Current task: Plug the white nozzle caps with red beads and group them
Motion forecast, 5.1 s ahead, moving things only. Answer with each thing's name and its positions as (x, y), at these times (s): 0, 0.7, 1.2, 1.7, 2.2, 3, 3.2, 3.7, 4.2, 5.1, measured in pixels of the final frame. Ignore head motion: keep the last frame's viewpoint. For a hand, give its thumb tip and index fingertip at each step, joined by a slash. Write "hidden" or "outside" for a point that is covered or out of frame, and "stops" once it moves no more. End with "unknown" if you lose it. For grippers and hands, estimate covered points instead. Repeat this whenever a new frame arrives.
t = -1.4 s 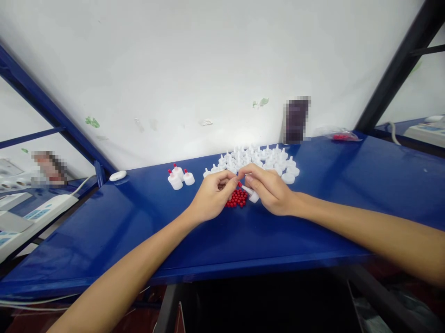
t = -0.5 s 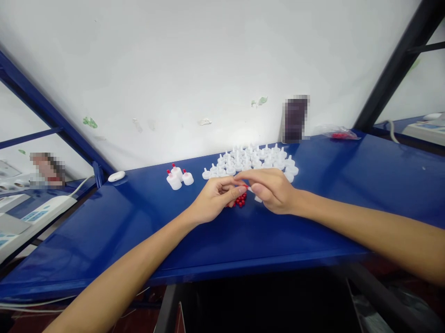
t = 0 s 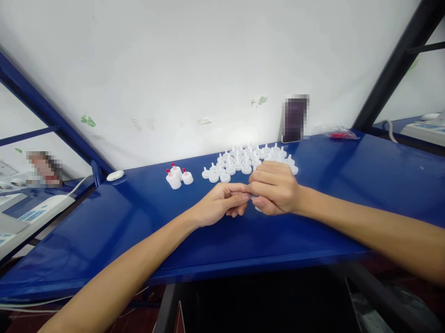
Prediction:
white nozzle cap: (256, 201) (259, 199) (260, 199) (260, 204) (248, 191) (231, 173) (227, 169) (175, 168) (176, 170) hidden
red bead: (245, 190) (248, 193) (247, 192) (248, 197) (246, 190) (242, 177) hidden hidden hidden hidden
left hand: (254, 196)/(252, 205) (250, 196)/(244, 194) (249, 195)/(245, 193) (252, 204)/(248, 200) (237, 181)/(241, 186) (246, 200)/(252, 188) (225, 176)/(223, 165) (182, 165)/(183, 164) (186, 168)/(189, 169) (222, 183)/(217, 193)
right hand: (250, 201)/(248, 196) (248, 201)/(241, 195) (242, 204)/(246, 197) (242, 211)/(243, 202) (242, 181)/(254, 193) (235, 191)/(233, 180) (239, 179)/(233, 168) (246, 178)/(247, 180) (242, 184)/(244, 183) (238, 190)/(227, 184)

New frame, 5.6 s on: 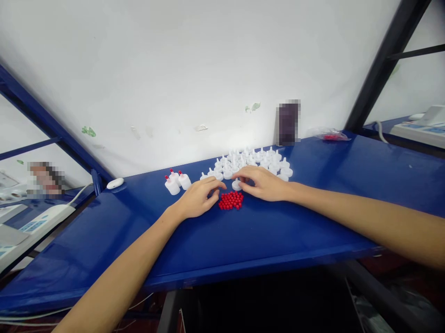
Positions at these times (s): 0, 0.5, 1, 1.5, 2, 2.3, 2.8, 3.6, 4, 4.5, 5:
white nozzle cap: (236, 185) (239, 184) (235, 185) (230, 199) (232, 201) (231, 198) (226, 204) (213, 195) (208, 191) (199, 187) (192, 183)
red bead: hidden hidden (223, 184) (225, 185) (229, 187) (229, 185) (226, 193) (208, 188) (201, 185) (193, 182) (186, 179)
left hand: (218, 192)/(226, 191) (222, 197)/(225, 197) (222, 186)/(224, 185) (225, 189)/(226, 187) (226, 194)/(230, 190) (238, 204)/(231, 187) (231, 205)/(224, 200) (218, 194)/(206, 197) (213, 188)/(206, 193) (205, 182)/(209, 179) (190, 183)/(196, 182)
right hand: (240, 184)/(230, 181) (241, 181)/(237, 181) (237, 181)/(235, 182) (228, 197)/(230, 196) (227, 198)/(231, 196) (228, 193)/(232, 190) (231, 209)/(235, 195) (239, 181)/(243, 186) (244, 176)/(243, 177) (243, 184)/(232, 177) (243, 185)/(233, 174)

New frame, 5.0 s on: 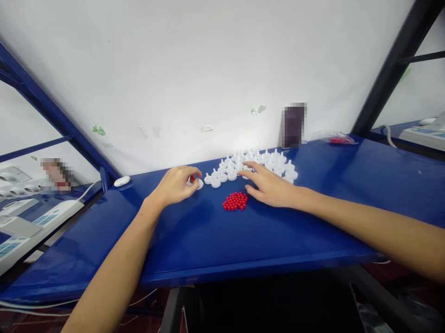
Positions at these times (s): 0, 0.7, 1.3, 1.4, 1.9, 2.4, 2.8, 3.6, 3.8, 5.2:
white nozzle cap: (197, 183) (187, 192) stops
red bead: (192, 179) (188, 183) (185, 186) stops
white nozzle cap: hidden (243, 184) (243, 184) (244, 184) (243, 179) (237, 195) (238, 203) (228, 207) (224, 206) (178, 184)
red bead: hidden hidden hidden hidden hidden (233, 185) (238, 189) (237, 198) (232, 200) hidden
left hand: (195, 183)/(201, 182) (196, 173)/(193, 170) (225, 196)/(228, 195) (225, 196)/(226, 199) (228, 195)/(227, 199) (229, 184)/(230, 186) (235, 188)/(237, 190) (243, 202)/(242, 201) (239, 202)/(243, 204) (187, 173)/(184, 174)
right hand: (247, 186)/(238, 175) (247, 182)/(237, 169) (247, 179)/(241, 175) (246, 180)/(242, 177) (247, 176)/(245, 177) (238, 191)/(238, 190) (236, 200)/(238, 202) (232, 206)/(231, 191) (230, 206)/(231, 192) (248, 181)/(244, 184)

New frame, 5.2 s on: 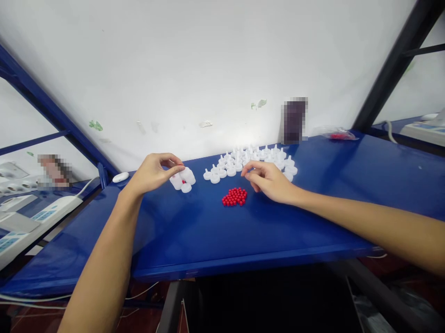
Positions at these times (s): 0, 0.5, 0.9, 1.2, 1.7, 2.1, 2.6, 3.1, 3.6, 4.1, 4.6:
white nozzle cap: hidden hidden hidden hidden hidden (221, 184) (221, 184) (221, 183) (221, 174) (232, 179) (233, 183)
red bead: hidden hidden hidden hidden hidden hidden hidden (244, 184) (244, 181) (243, 178) (243, 174)
left hand: (186, 168)/(183, 169) (185, 175)/(181, 177) (185, 175)/(181, 177) (180, 159)/(175, 170) (219, 180)/(221, 170) (225, 187)/(229, 184) (219, 180)/(218, 176) (220, 184)/(222, 179) (228, 176)/(226, 175) (234, 186)/(237, 175) (234, 189)/(240, 176)
right hand: (247, 176)/(243, 179) (246, 183)/(242, 185) (246, 186)/(241, 188) (246, 186)/(241, 188) (248, 185)/(240, 185) (252, 191)/(245, 192) (249, 191)/(246, 195) (247, 189)/(248, 192) (245, 176)/(245, 177) (246, 174)/(247, 177) (243, 176)/(244, 177)

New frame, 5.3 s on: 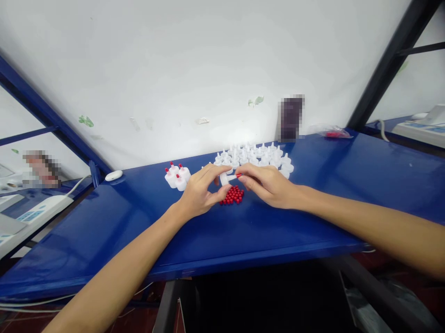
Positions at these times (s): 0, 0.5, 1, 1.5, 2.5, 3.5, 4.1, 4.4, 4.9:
white nozzle cap: (226, 179) (225, 190) (223, 197) hidden hidden (174, 172) stops
left hand: (230, 185)/(233, 170) (237, 196)/(240, 175) (231, 194)/(237, 187) (210, 168)/(213, 185) (178, 156)/(186, 157) (186, 171)/(182, 171) (183, 165)/(179, 167) (177, 169)/(178, 169) (177, 168)/(177, 166)
right hand: (242, 178)/(235, 179) (233, 181)/(234, 193) (228, 193)/(233, 208) (237, 209)/(226, 212) (238, 214)/(228, 216) (240, 211)/(231, 216) stops

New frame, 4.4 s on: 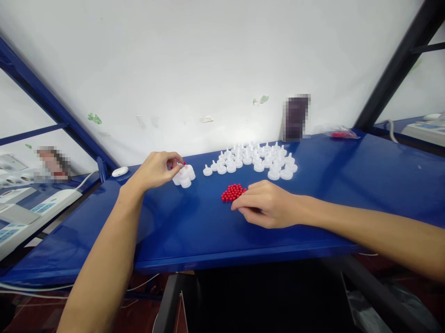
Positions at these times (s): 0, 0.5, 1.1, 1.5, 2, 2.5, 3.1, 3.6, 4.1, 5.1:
white nozzle cap: hidden hidden hidden hidden hidden (233, 171) (237, 174) (240, 172) (237, 180) (238, 182)
red bead: hidden hidden hidden hidden hidden hidden hidden hidden (227, 173) (235, 169)
left hand: (181, 167)/(182, 167) (181, 166)/(181, 164) (182, 168)/(182, 165) (184, 164)/(181, 163) (231, 187)/(226, 194) (226, 184)/(233, 185) (226, 186)/(228, 189) (228, 186)/(228, 189) (225, 175)/(226, 174) (238, 190)/(236, 170)
right hand: (242, 208)/(234, 213) (243, 208)/(234, 212) (242, 208)/(234, 213) (242, 208)/(234, 213) (244, 176)/(233, 174) (239, 176)/(229, 174) (240, 171)/(236, 171) (243, 165)/(243, 168) (236, 175)/(236, 177) (233, 176)/(235, 184)

